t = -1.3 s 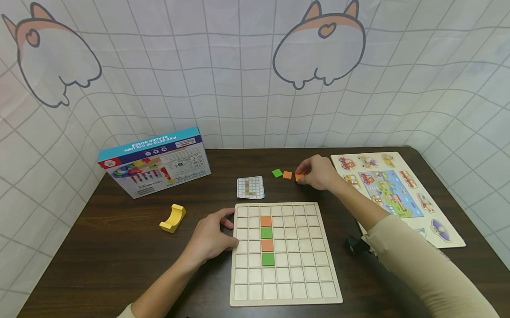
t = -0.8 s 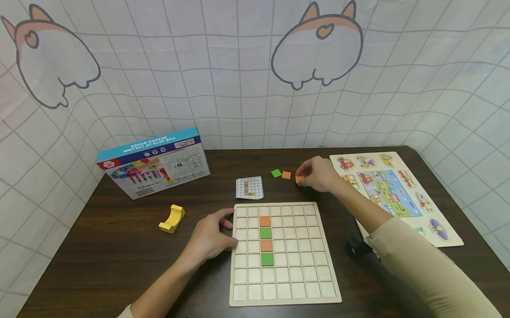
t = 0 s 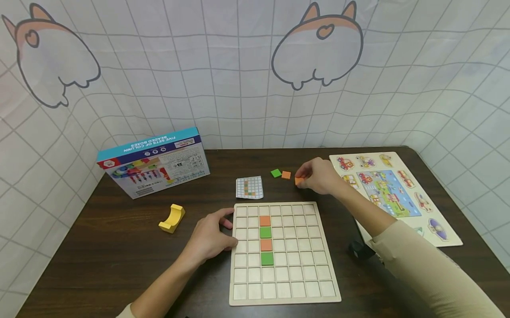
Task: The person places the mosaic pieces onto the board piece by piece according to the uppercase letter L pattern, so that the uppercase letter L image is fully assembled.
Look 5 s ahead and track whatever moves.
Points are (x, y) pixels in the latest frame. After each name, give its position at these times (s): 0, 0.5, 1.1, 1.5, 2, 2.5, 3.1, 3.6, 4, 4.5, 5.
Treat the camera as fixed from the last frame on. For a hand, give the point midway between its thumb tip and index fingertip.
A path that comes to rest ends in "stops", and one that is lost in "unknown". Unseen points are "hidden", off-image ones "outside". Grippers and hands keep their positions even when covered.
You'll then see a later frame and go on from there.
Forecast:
orange square mosaic tile: (299, 181) (297, 185) (296, 192) (295, 199) (292, 208) (287, 219) (281, 233) (277, 244) (274, 255) (272, 265) (270, 270)
right hand: (295, 181) (294, 184) (292, 192) (292, 199) (288, 208) (285, 218) (278, 232) (275, 244) (272, 253) (271, 264) (269, 269)

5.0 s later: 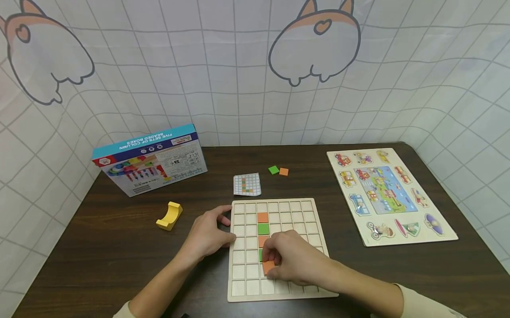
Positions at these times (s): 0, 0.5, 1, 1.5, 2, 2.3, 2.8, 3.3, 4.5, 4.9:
right hand: (267, 265) (266, 264) (266, 266) (266, 263) (266, 253) (269, 244) (273, 227) (277, 212) (280, 187) (279, 181)

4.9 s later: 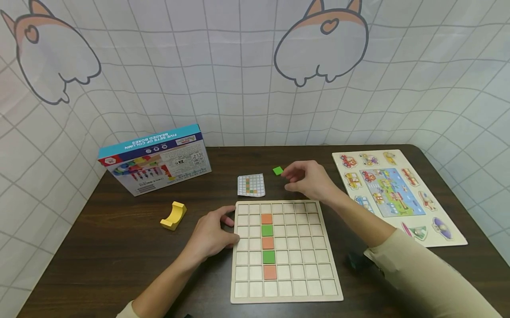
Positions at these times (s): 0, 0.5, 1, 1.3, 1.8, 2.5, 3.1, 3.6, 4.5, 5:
right hand: (283, 182) (283, 176) (282, 171) (281, 169) stops

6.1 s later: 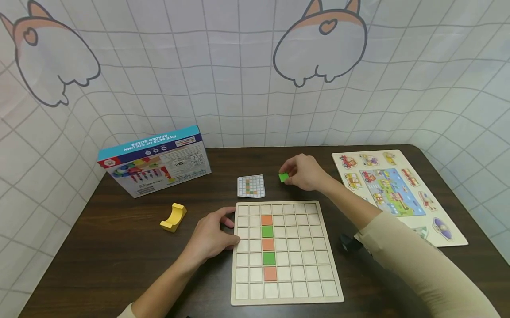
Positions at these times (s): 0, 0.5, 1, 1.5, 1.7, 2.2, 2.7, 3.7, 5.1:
green square mosaic tile: (284, 178) (282, 183) (283, 187) (283, 193) (283, 195) (283, 202) (284, 207) (285, 222) (286, 252)
right hand: (281, 177) (280, 183) (281, 188) (282, 193) (282, 196) (281, 202) (282, 208) (283, 222) (285, 251)

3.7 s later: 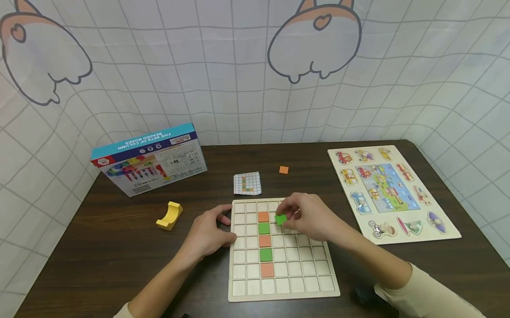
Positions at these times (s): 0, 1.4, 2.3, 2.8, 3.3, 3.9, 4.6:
green square mosaic tile: (281, 219) (282, 249) (281, 266) stops
right hand: (280, 219) (281, 248) (280, 264) stops

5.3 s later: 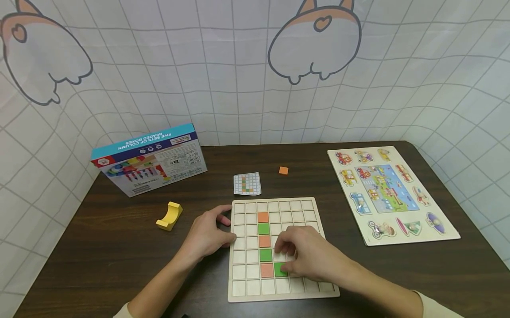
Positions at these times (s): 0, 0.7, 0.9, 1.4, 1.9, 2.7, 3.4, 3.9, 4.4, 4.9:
right hand: (281, 257) (282, 242) (282, 239) (285, 223) (286, 208) (288, 183) (288, 174) (285, 169) (282, 168) (280, 171)

